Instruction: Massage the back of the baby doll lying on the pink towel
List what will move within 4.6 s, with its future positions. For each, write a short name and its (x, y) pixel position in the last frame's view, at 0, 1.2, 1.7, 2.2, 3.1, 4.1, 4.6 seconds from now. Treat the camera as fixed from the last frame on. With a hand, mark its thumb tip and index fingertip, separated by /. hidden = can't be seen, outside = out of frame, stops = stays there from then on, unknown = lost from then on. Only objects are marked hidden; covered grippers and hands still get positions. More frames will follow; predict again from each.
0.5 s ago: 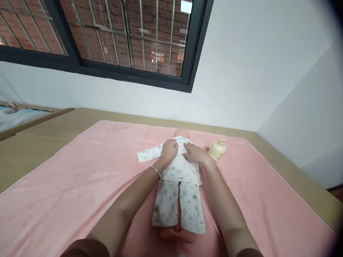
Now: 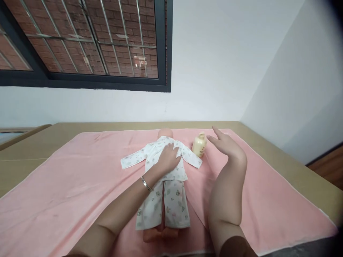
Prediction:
baby doll in white patterned pajamas: (165, 177) (126, 191) stops
left hand: (180, 156)/(180, 149) (169, 141)/(179, 141) (133, 131)/(156, 131) (143, 137)/(161, 133) (155, 138)/(168, 133) unknown
right hand: (208, 135)/(213, 127) (198, 140)/(194, 142) (134, 162)/(133, 137) (117, 184)/(118, 145) (131, 172)/(127, 142) (140, 154)/(140, 130) (122, 172)/(124, 143)

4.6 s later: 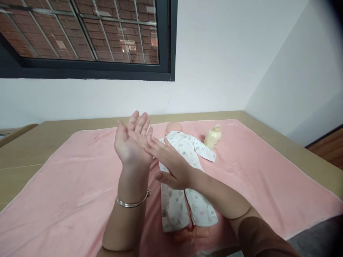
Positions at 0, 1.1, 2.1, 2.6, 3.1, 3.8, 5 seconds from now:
left hand: (124, 121)/(143, 112) (165, 136)/(170, 139) (165, 136)/(170, 139) (169, 138)/(170, 137) (172, 139)/(172, 136) stops
right hand: (155, 181)/(146, 144) (173, 142)/(170, 137) (173, 142)/(172, 136) (173, 147)/(173, 137) (179, 139)/(181, 138) (178, 141)/(179, 137) (180, 141)/(178, 136)

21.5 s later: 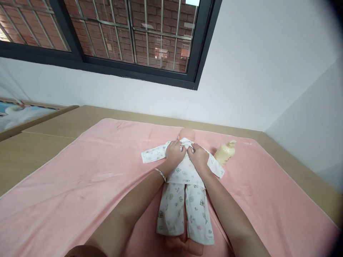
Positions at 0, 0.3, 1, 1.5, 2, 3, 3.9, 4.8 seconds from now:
right hand: (191, 147)/(190, 144) (191, 147)/(190, 141) (191, 148)/(188, 142) (191, 148)/(189, 142) (191, 147)/(190, 143) (191, 147)/(190, 141) (191, 146)/(192, 137) (187, 149)/(185, 142)

